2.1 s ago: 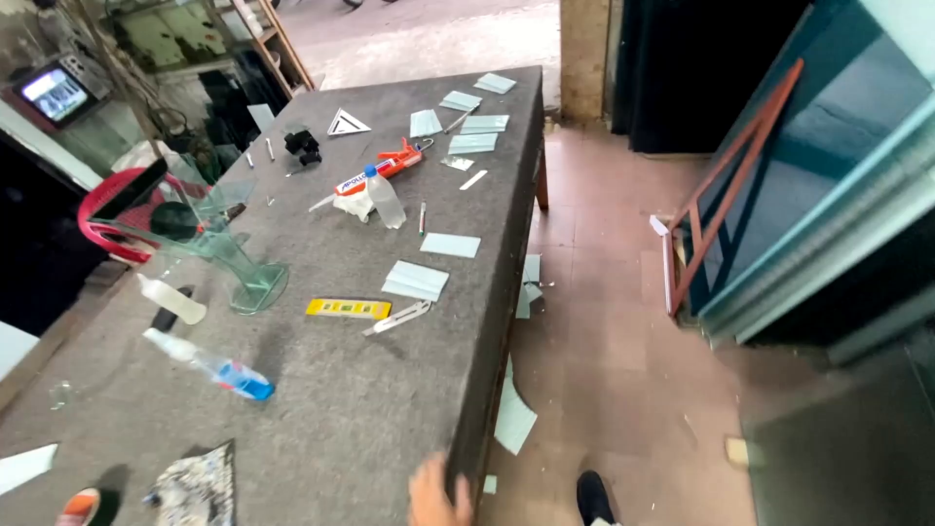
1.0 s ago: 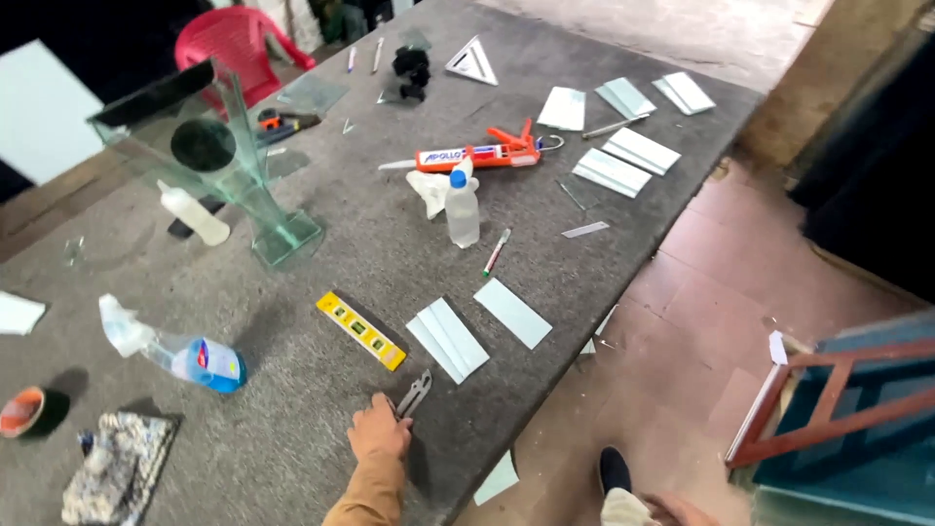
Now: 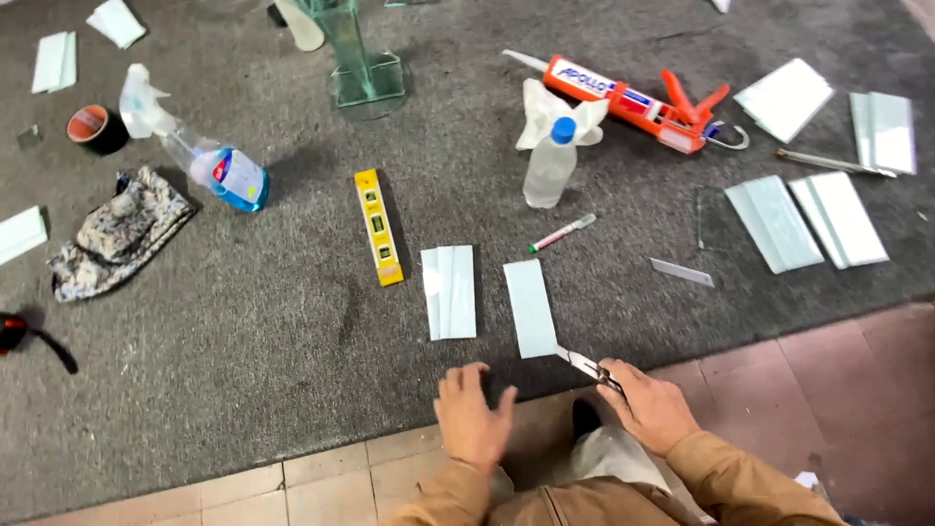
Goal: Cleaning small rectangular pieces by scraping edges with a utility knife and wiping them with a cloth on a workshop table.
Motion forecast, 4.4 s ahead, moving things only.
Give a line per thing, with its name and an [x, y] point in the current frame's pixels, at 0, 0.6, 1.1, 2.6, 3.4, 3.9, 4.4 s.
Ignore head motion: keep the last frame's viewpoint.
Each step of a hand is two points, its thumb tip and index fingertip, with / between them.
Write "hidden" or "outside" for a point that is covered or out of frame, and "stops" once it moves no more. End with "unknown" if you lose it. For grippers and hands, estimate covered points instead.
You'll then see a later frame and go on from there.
silver utility knife: [590, 368] [585, 338] [576, 312] [578, 349] [571, 328] stops
white rectangular glass piece: [530, 308] [530, 308] [533, 309] [531, 321] [528, 354] [524, 355] [521, 364]
left hand: [514, 390]/[487, 370] [556, 359]/[520, 352] [558, 349]/[523, 350] [557, 370]/[520, 367] [543, 397]/[536, 407] [537, 398]/[533, 400] [530, 411]/[528, 409]
right hand: [605, 390]/[602, 367] [599, 355]/[577, 341] [589, 328]/[568, 312] [597, 358]/[572, 353] [587, 336]/[570, 326] [581, 330]/[567, 320] [583, 337]/[568, 325]

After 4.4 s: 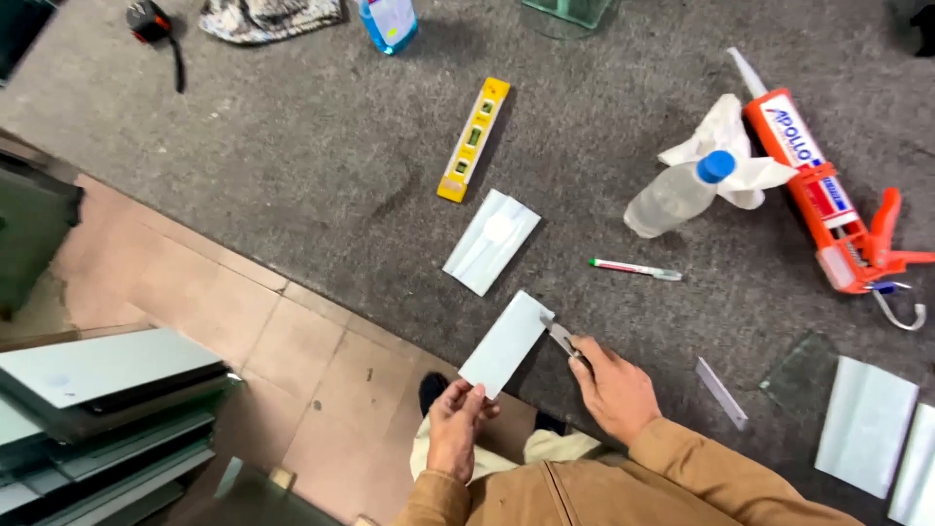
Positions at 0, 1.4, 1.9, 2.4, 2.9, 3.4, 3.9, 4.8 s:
silver utility knife: [568, 345] [509, 388] [574, 362] [567, 386] [499, 437] [521, 497] outside outside
white rectangular glass piece: [505, 343] [522, 335] [526, 335] [511, 349] [487, 366] [535, 417] [581, 494] [613, 494]
left hand: [482, 386]/[482, 383] [485, 379]/[469, 327] [492, 375]/[473, 337] [475, 383]/[460, 341] [449, 387]/[453, 376] [491, 416]/[501, 416] [540, 484]/[545, 473] [578, 487]/[578, 490]
right hand: [574, 364]/[571, 345] [509, 408]/[515, 391] [571, 380]/[579, 371] [566, 411]/[574, 392] [497, 466]/[509, 445] [514, 516]/[524, 491] outside outside

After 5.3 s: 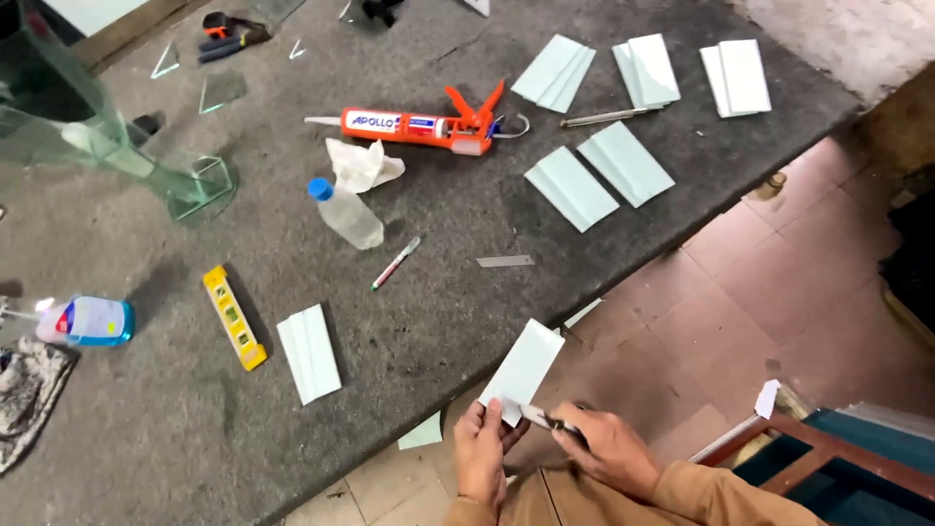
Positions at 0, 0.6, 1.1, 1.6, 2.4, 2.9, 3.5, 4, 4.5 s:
silver utility knife: [544, 419] [564, 376] [561, 362] [538, 394] [540, 379] [511, 394] [534, 386] [570, 374] [492, 412]
white rectangular glass piece: [522, 371] [507, 376] [500, 375] [502, 374] [493, 369] [494, 369] [492, 365] [481, 369] [439, 373]
left hand: [494, 399]/[507, 411] [480, 403]/[487, 416] [472, 401]/[484, 400] [471, 401]/[482, 395] [434, 388]/[463, 391] [429, 391]/[473, 384] [477, 393]/[476, 386] [465, 400]/[464, 398] [417, 404]/[417, 392]
right hand: [557, 434]/[559, 429] [568, 384]/[568, 391] [568, 371]/[569, 370] [547, 408]/[542, 401] [547, 394]/[543, 385] [516, 405]/[520, 402] [539, 401]/[534, 391] [579, 392]/[574, 381] [501, 429]/[499, 419]

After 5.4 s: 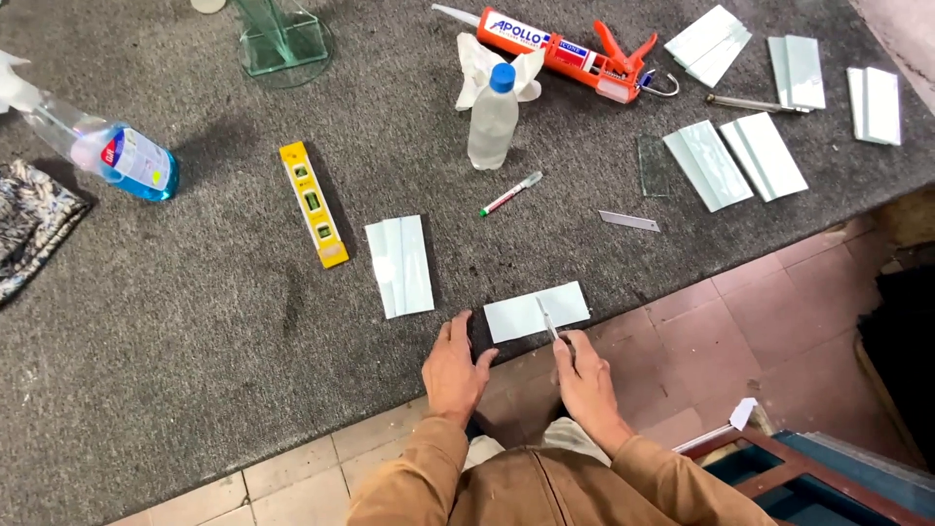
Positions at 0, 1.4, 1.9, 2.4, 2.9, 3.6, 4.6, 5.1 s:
silver utility knife: [554, 332] [562, 359] [560, 357] [558, 356] [557, 357] [555, 356] [556, 325] [557, 334]
left hand: [493, 349]/[467, 313] [494, 349]/[465, 310] [494, 347]/[465, 306] [491, 355]/[488, 296] [500, 343]/[472, 287] [498, 343]/[478, 299] [499, 348]/[482, 307] [498, 348]/[481, 308]
right hand: [560, 344]/[556, 347] [566, 372]/[565, 379] [566, 371]/[563, 380] [565, 369]/[566, 382] [565, 369]/[567, 384] [564, 369]/[565, 382] [562, 335]/[558, 342] [562, 348]/[558, 351]

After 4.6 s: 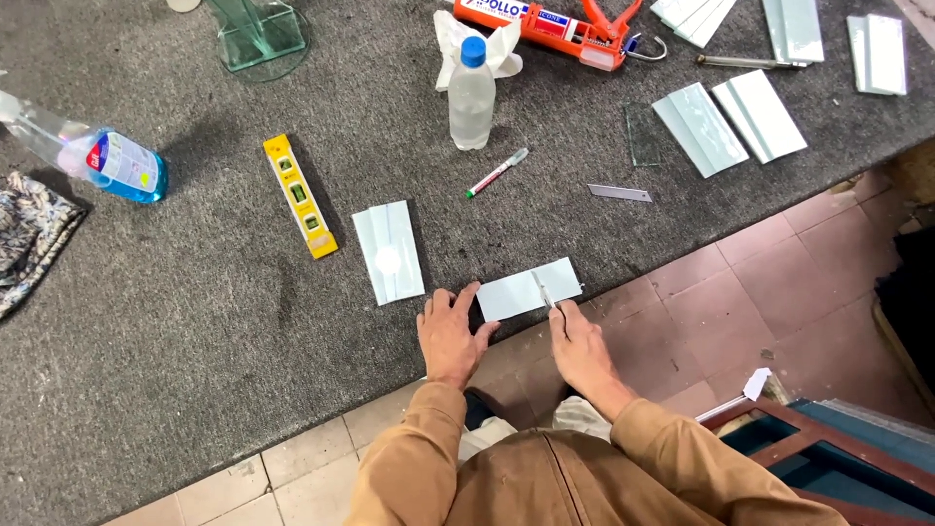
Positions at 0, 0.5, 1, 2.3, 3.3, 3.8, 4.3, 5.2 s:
silver utility knife: [549, 301] [552, 310] [565, 330] [531, 341] [604, 288] [593, 229] stops
white rectangular glass piece: [529, 289] [529, 289] [529, 289] [529, 289] [528, 293] [488, 283] [489, 274] [491, 274]
crumpled white cloth: [470, 44] [470, 44] [470, 44] [470, 44] [470, 44] [470, 44] [455, 57] [468, 311]
left hand: [495, 327]/[476, 288] [494, 327]/[475, 288] [500, 325]/[477, 285] [494, 337]/[466, 285] [499, 333]/[478, 299] [479, 325]/[426, 303] [446, 315]/[453, 309] [456, 315]/[459, 317]
right hand: [557, 311]/[554, 318] [558, 324]/[555, 328] [570, 347]/[577, 362] [532, 353]/[545, 355] [604, 309]/[612, 313] [576, 163]/[582, 140] [473, 73]/[460, 51] [467, 301]/[481, 299]

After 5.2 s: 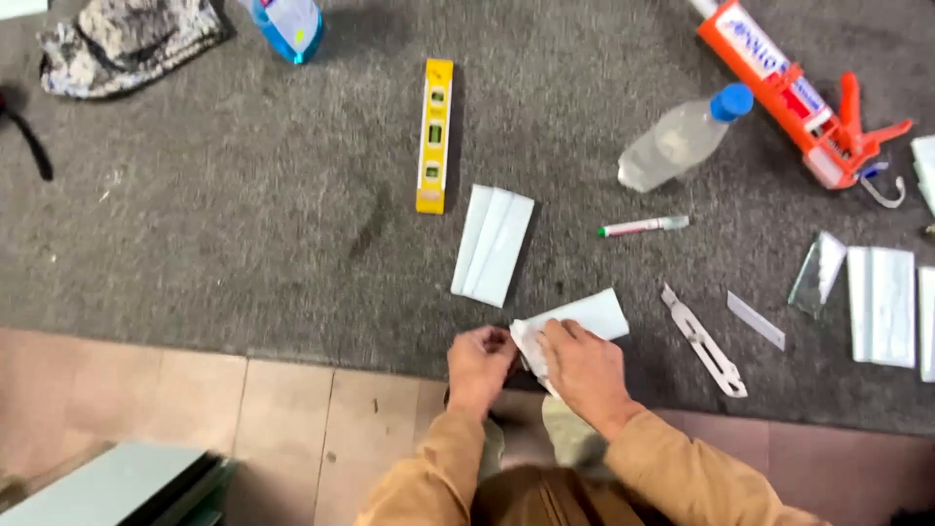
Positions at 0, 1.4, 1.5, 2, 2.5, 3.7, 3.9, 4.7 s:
white rectangular glass piece: [573, 323] [579, 319] [582, 318] [558, 326] [580, 319] [543, 334] [530, 339] [531, 339]
crumpled white cloth: [532, 348] [525, 316] [522, 323] [558, 301] [518, 329] [483, 333] [547, 313] [599, 316]
left hand: [516, 342]/[516, 343] [514, 336]/[515, 337] [513, 341]/[516, 339] [519, 333]/[518, 337] [508, 329]/[507, 336] [460, 287]/[515, 322] [471, 289]/[512, 328] [473, 292]/[512, 322]
right hand: [538, 340]/[551, 343] [541, 314]/[547, 317] [533, 323]/[543, 317] [574, 298]/[582, 303] [529, 318]/[540, 322] [488, 355]/[490, 345] [555, 319]/[559, 318] [602, 305]/[615, 308]

